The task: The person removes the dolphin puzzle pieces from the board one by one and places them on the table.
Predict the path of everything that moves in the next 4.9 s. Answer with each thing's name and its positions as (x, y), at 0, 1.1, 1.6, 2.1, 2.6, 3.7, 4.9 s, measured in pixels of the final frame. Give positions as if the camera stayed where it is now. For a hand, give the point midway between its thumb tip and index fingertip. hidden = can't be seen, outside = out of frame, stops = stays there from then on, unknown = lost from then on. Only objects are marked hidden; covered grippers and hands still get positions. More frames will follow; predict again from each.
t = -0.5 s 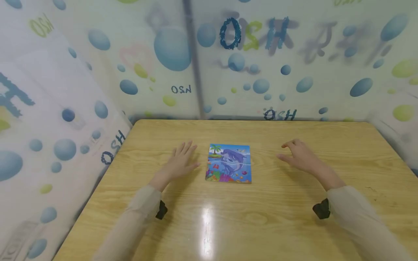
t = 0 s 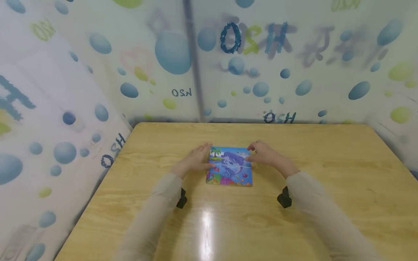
palm tree puzzle piece: (217, 152) (216, 152) (216, 153) (215, 152) (217, 152) (248, 148) (261, 152)
right hand: (243, 154) (216, 156) (216, 156) (216, 156) (215, 154) (245, 147) (259, 152)

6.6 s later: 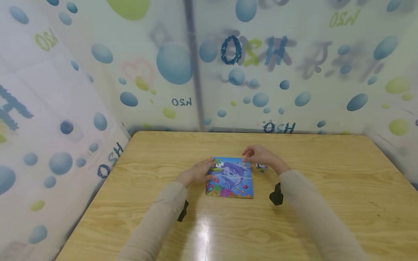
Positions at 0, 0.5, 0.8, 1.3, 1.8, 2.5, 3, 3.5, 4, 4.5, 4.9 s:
right hand: (240, 158) (228, 159) (225, 161) (222, 165) stops

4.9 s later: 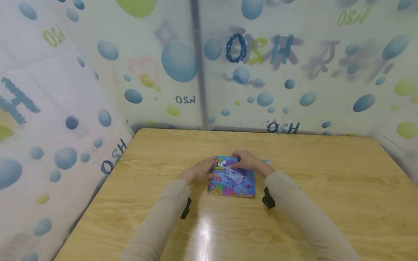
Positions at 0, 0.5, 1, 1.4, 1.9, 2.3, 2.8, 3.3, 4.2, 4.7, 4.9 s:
dolphin head puzzle piece: (232, 161) (242, 155) (265, 157) (280, 161) (282, 163) stops
right hand: (226, 164) (237, 156) (262, 156) (278, 160) (279, 162) (279, 163) (280, 162) (269, 159) (237, 166) stops

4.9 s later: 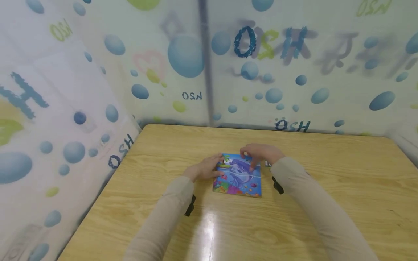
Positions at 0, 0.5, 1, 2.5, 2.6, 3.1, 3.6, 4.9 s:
blue sky corner puzzle piece: (249, 159) (249, 159) (248, 159) (273, 155) (279, 156) (307, 161) (308, 165) (307, 166)
right hand: (243, 165) (243, 166) (243, 166) (268, 153) (275, 154) (303, 160) (306, 164) (284, 159)

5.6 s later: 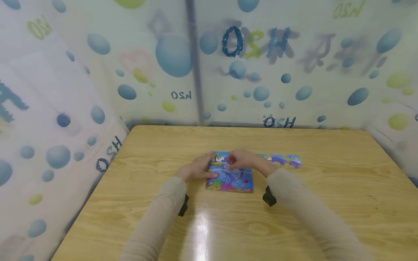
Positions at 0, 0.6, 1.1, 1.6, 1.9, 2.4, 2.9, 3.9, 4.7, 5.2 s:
blue water edge puzzle piece: (216, 169) (216, 169) (216, 169) (216, 169) (216, 169) (216, 169) (221, 164) (264, 171) stops
right hand: (224, 166) (217, 169) (216, 171) (216, 169) (215, 169) (215, 169) (219, 163) (265, 171) stops

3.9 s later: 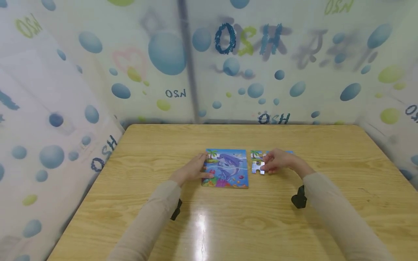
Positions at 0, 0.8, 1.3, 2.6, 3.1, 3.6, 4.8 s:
right hand: (260, 167) (261, 165) (260, 166) (262, 169) (257, 159) (233, 158) (220, 165)

